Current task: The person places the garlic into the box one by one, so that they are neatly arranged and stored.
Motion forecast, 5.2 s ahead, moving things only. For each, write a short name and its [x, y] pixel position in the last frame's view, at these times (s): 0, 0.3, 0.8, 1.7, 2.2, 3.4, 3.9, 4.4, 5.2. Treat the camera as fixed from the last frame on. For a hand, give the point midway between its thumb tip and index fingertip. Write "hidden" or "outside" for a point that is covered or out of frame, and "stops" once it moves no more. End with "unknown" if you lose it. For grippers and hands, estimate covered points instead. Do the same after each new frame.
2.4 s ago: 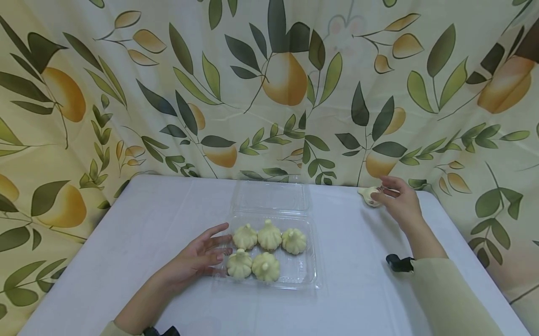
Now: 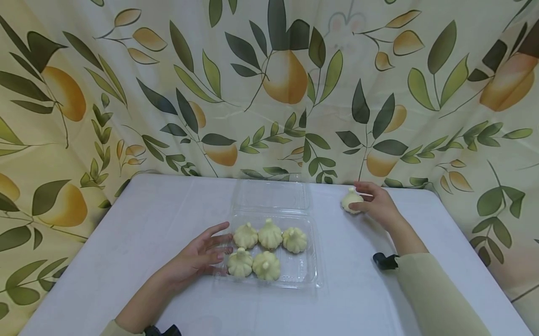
white garlic bulb: [353, 202] [350, 203] [348, 204] [338, 206] [333, 210] [311, 237] [300, 252] [296, 266] [292, 268]
right hand: [360, 193] [357, 194] [354, 197] [344, 201] [337, 206] [316, 235] [306, 253] [303, 266] [299, 267]

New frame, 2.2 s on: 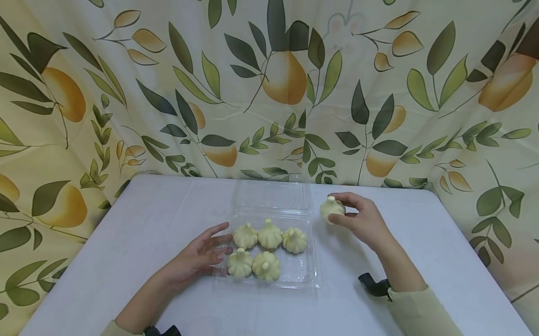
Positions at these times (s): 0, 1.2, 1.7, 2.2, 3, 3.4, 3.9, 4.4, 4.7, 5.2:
white garlic bulb: [333, 210] [309, 238] [298, 253] [295, 267] [292, 268] [292, 265] [300, 267] stops
right hand: [337, 206] [315, 236] [305, 253] [302, 266] [299, 267] [298, 260] [320, 203] [323, 191] stops

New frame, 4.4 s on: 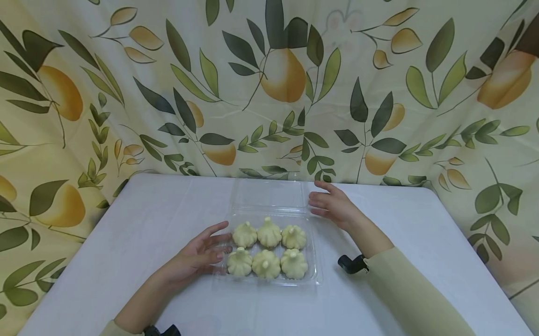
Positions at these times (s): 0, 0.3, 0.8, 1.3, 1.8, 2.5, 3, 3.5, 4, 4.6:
clear plastic clamshell box: [269, 248] [269, 248] [269, 250] [269, 250] [270, 249] [277, 243] [280, 243] [279, 243] [280, 243] [284, 233]
left hand: [234, 238] [235, 239] [235, 238] [235, 238] [235, 238] [243, 234] [243, 226] [243, 230] [244, 232] [250, 228]
right hand: [322, 189] [321, 192] [322, 190] [325, 190] [328, 196] [337, 215] [339, 230] [341, 231] [343, 265] [338, 270]

